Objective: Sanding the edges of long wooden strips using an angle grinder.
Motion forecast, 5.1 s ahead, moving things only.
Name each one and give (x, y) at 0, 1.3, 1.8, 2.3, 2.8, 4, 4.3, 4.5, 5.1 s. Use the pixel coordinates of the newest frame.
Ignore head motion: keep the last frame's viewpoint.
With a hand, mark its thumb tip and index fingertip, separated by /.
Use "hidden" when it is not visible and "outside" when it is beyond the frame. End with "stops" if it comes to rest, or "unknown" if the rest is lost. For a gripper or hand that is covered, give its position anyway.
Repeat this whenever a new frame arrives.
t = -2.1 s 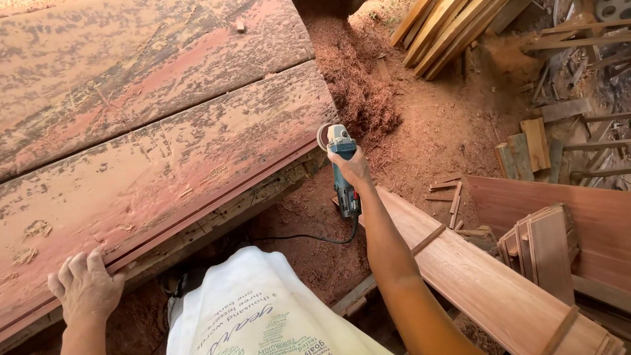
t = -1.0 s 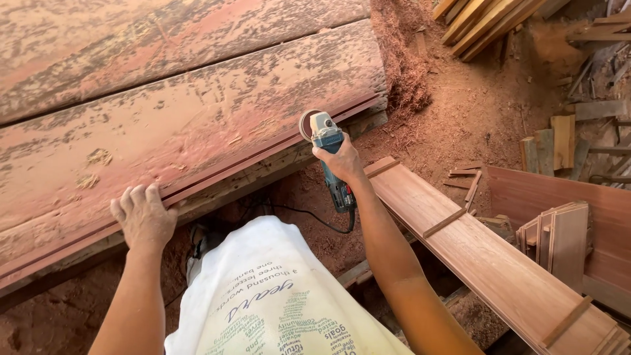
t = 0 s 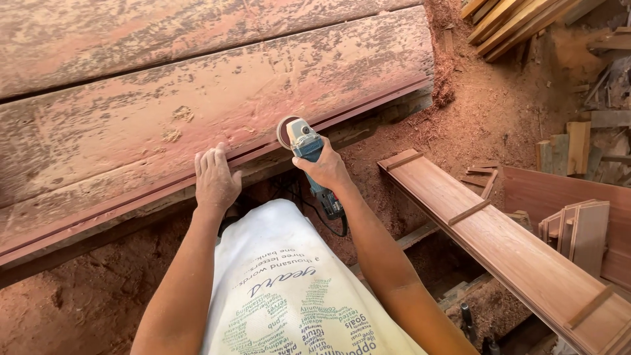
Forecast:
blue angle grinder: (311, 160) (303, 163) (368, 136) (407, 119) (425, 108) (414, 110) (383, 119) (394, 116) (463, 111)
pair of long reddish wooden strips: (217, 168) (196, 178) (235, 160) (275, 141) (274, 142) (269, 144) (275, 143) (277, 142) (284, 140)
left hand: (239, 173)/(219, 144) (173, 201)/(140, 187) (163, 202)/(135, 185) (280, 151)/(248, 121) (286, 149)/(267, 127) (285, 153)/(267, 130) (286, 151)/(268, 129) (286, 152)/(268, 130) (296, 144)/(280, 130)
right hand: (296, 161)/(316, 138) (286, 166)/(307, 144) (354, 131)/(369, 117) (398, 115)/(407, 104) (416, 102)/(424, 95) (406, 105)/(415, 95) (378, 118)/(388, 100) (387, 114)/(396, 99) (458, 101)/(460, 99)

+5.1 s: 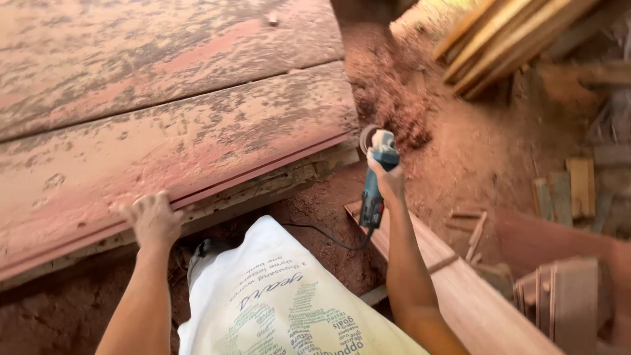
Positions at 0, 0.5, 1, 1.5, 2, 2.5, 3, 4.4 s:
blue angle grinder: (379, 172) (341, 174) (312, 181) (236, 211) (182, 239) (150, 252) (240, 215) (278, 205)
pair of long reddish wooden strips: (177, 204) (178, 210) (182, 204) (171, 207) (176, 207) (190, 199) (210, 192) (239, 183)
left hand: (192, 208)/(173, 193) (212, 207)/(197, 186) (65, 265)/(57, 251) (77, 261)/(68, 241) (94, 256)/(84, 236) (50, 281)/(23, 258) (37, 286)/(23, 270) (72, 261)/(70, 239)
right hand: (370, 161)/(378, 156) (328, 166)/(340, 157) (295, 178)/(314, 165) (213, 214)/(241, 186) (157, 248)/(192, 210) (127, 268)/(161, 222) (219, 217)/(247, 190) (259, 200)/(278, 185)

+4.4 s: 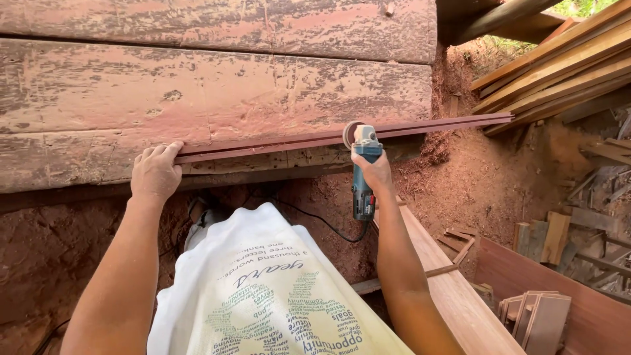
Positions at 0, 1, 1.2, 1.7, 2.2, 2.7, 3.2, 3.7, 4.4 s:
blue angle grinder: (365, 166) (269, 169) (254, 171) (312, 166) (357, 162) (349, 167) (306, 172) (258, 173) (229, 177)
pair of long reddish wooden strips: (337, 138) (336, 131) (334, 130) (344, 130) (351, 128) (353, 132) (350, 131) (340, 131) (334, 129)
left hand: (175, 162)/(179, 142) (188, 159)/(189, 137) (188, 161)/(187, 139) (187, 160)/(186, 139) (186, 163)/(187, 140) (184, 167)/(181, 150) (189, 163)/(189, 155) (194, 161)/(193, 153) (194, 161)/(193, 153)
right hand: (354, 156)/(367, 150) (251, 173)/(279, 147) (239, 175)/(265, 147) (296, 165)/(318, 148) (343, 156)/(359, 147) (337, 160)/(350, 153) (289, 167)/(310, 155) (239, 174)/(267, 153) (208, 184)/(237, 155)

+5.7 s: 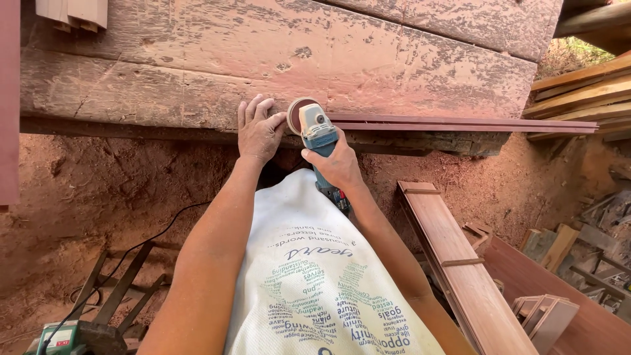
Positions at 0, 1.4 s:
blue angle grinder: (320, 148) (406, 152)
pair of long reddish wooden strips: (438, 123) (468, 123)
right hand: (305, 153)/(330, 127) (399, 147)/(416, 138)

